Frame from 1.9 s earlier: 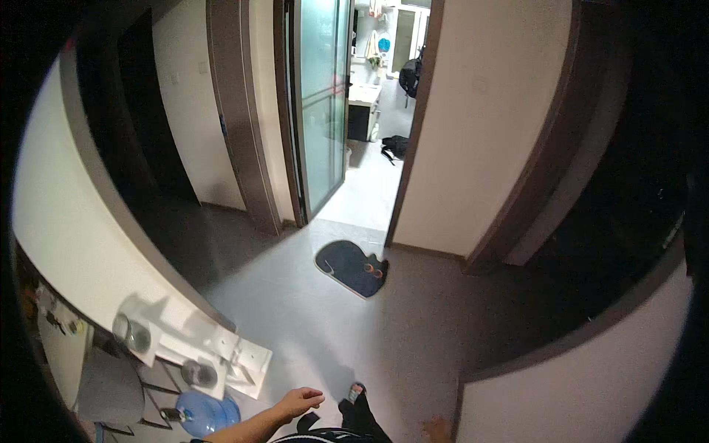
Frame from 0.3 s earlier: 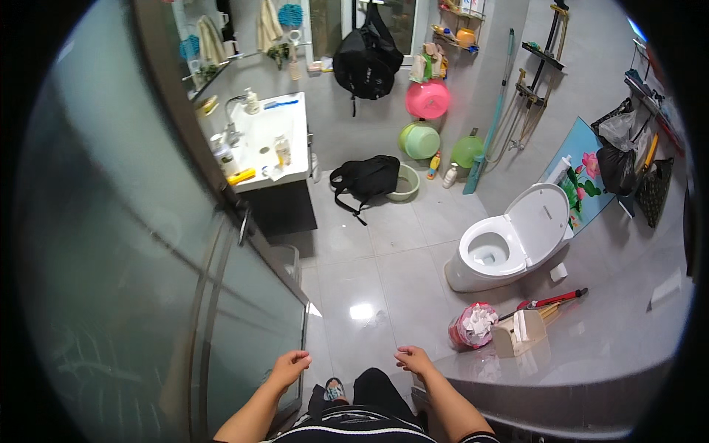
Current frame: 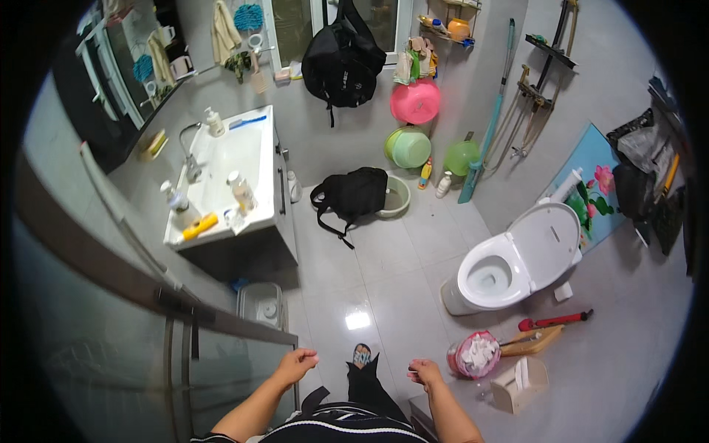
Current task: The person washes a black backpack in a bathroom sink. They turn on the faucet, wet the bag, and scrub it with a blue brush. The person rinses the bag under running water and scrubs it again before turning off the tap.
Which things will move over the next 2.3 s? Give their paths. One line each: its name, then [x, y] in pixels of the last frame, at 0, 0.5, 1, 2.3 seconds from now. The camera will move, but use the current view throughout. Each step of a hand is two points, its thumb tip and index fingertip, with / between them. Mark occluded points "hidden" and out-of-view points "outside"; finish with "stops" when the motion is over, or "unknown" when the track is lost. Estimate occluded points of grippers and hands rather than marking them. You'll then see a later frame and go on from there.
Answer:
black backpack with white logo patch: [354, 194] [354, 194] [354, 194] [365, 171]
left hand: [317, 360]/[315, 355] [327, 261]/[325, 263] [354, 207]/[352, 211] [359, 166]/[359, 161]
right hand: [408, 363]/[410, 362] [396, 242]/[398, 244] [397, 203]/[399, 208] [368, 162]/[369, 175]

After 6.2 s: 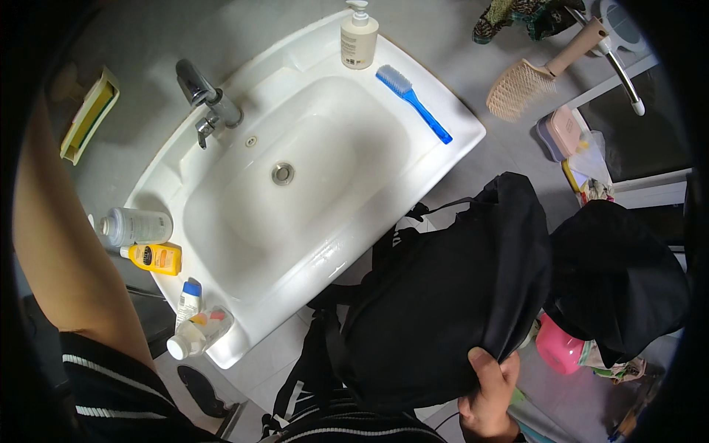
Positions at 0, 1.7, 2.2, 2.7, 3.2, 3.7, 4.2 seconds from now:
black backpack with white logo patch: [449, 299] [460, 306] [458, 311] [453, 309] [447, 305] [491, 352] [625, 391]
right hand: [479, 355]/[475, 330] [475, 353]/[481, 329] [472, 349]/[478, 333] [465, 350]/[473, 324] [458, 347]/[464, 326] [517, 399]/[525, 372] unknown

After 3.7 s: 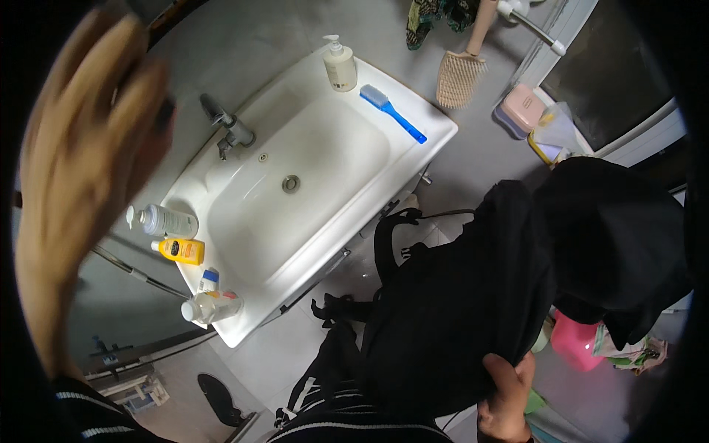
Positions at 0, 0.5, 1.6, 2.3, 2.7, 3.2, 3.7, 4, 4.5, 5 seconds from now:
black backpack with white logo patch: [454, 310] [586, 311] [275, 184] [286, 156] [278, 151] [257, 203] [206, 211] [255, 204] [248, 175] [220, 154]
mirrored cabinet door: [39, 144] [54, 312] [44, 316] stops
left hand: [131, 113]/[148, 68] [144, 423]/[133, 429] [223, 319]/[188, 303] [242, 176]/[239, 164] [245, 215]/[245, 157] [232, 291]/[215, 272] [187, 262]/[195, 237] [249, 276]/[251, 265] [220, 206]/[230, 210] [193, 186]/[211, 180]
right hand: [489, 365]/[496, 335] [673, 298]/[662, 246] [301, 191]/[313, 178] [320, 165]/[331, 165] [304, 165]/[313, 165] [325, 179]/[325, 166] [165, 227]/[155, 190] [232, 191]/[230, 164] [235, 181]/[236, 143] [387, 127]/[389, 105]

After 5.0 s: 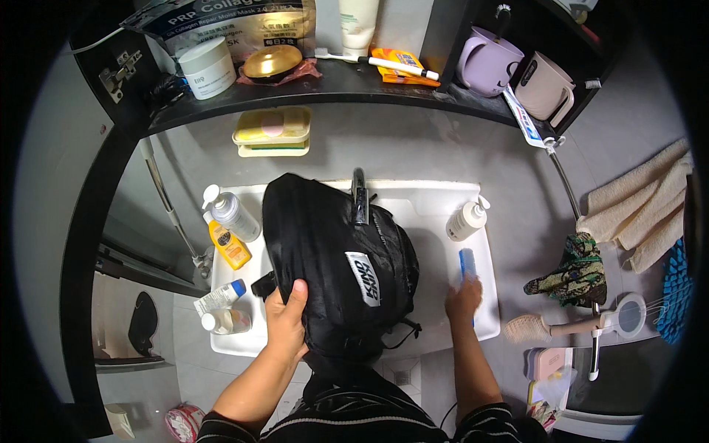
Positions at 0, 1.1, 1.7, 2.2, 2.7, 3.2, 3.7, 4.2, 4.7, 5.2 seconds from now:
black backpack with white logo patch: [338, 266] [319, 315] [324, 311] [339, 321] [335, 317] [333, 317] [338, 315] [343, 304] [340, 312] [340, 313]
blue scrub brush: [469, 277] [375, 291] [376, 268] [390, 269] [367, 281] [351, 270] [345, 273] [423, 245] [373, 273] [353, 272]
left hand: [299, 281]/[312, 272] [271, 332]/[262, 313] [275, 337]/[272, 320] [271, 366]/[288, 344] [269, 338]/[274, 318] [311, 309]/[294, 292] [302, 339]/[303, 335] [317, 312]/[310, 310] [327, 327]/[319, 322] [321, 327]/[303, 326]
right hand: [452, 289]/[468, 274] [383, 305]/[379, 294] [386, 284]/[384, 273] [401, 282]/[397, 272] [382, 296]/[376, 287] [373, 296]/[365, 282] [366, 299]/[357, 283] [434, 271]/[432, 254] [386, 295]/[381, 283] [380, 301]/[371, 284]

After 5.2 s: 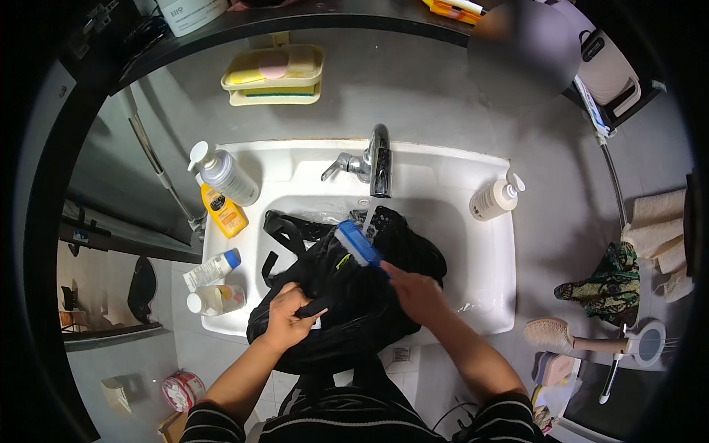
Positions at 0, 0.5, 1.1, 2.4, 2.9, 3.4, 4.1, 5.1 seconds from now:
black backpack with white logo patch: [346, 293] [345, 295] [344, 287] [349, 270] stops
blue scrub brush: [366, 250] [345, 251] [384, 269] [378, 276] stops
clear bottle with white cap: [216, 299] [216, 299] [216, 299] [484, 376] [591, 397] [592, 361] [586, 365] [586, 365]
white tube with blue cap: [212, 269] [212, 269] [212, 269] [212, 269] [212, 269] [212, 269] [219, 262] [506, 299]
left hand: [323, 311]/[303, 310] [272, 245]/[265, 244] [300, 334]/[268, 318] [457, 390]/[482, 332] [544, 398]/[566, 372] [540, 379]/[564, 362] [201, 268]/[186, 271] [416, 312]/[418, 287]
right hand: [392, 283]/[384, 263] [364, 276]/[357, 260] [403, 284]/[397, 273] [445, 358]/[495, 340] [563, 386]/[581, 394] [567, 360]/[587, 369] [364, 334]/[386, 310] [498, 313]/[498, 316]

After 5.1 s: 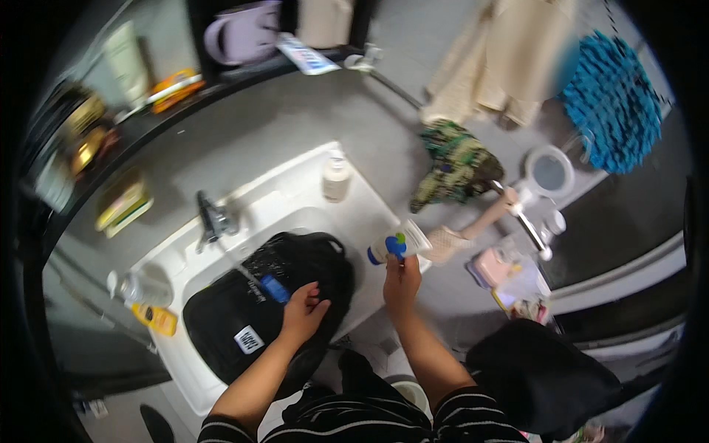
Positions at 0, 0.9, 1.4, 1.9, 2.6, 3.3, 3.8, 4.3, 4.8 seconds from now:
black backpack with white logo patch: [266, 310] [266, 310] [266, 310] [273, 315] [273, 309] [274, 316] [275, 317] [272, 327] [271, 329]
blue scrub brush: [278, 291] [278, 291] [278, 291] [278, 291] [275, 285] [250, 297] [267, 272] [249, 283] [244, 290]
white tube with blue cap: [398, 245] [520, 272] [515, 282] stops
left hand: [329, 304]/[319, 285] [414, 329]/[416, 311] [333, 332]/[328, 313] [224, 343]/[208, 338] [278, 333]/[257, 315] [279, 363]/[263, 349] [228, 334]/[206, 328] [246, 365]/[243, 366] [250, 381]/[246, 382]
right hand: [395, 260]/[399, 263] [516, 285]/[530, 282] [353, 322]/[365, 301] [273, 357]/[276, 331] [294, 301]/[287, 288] [264, 306]/[264, 297] [274, 281]/[275, 277] [266, 291]/[264, 284] [267, 294]/[264, 287]

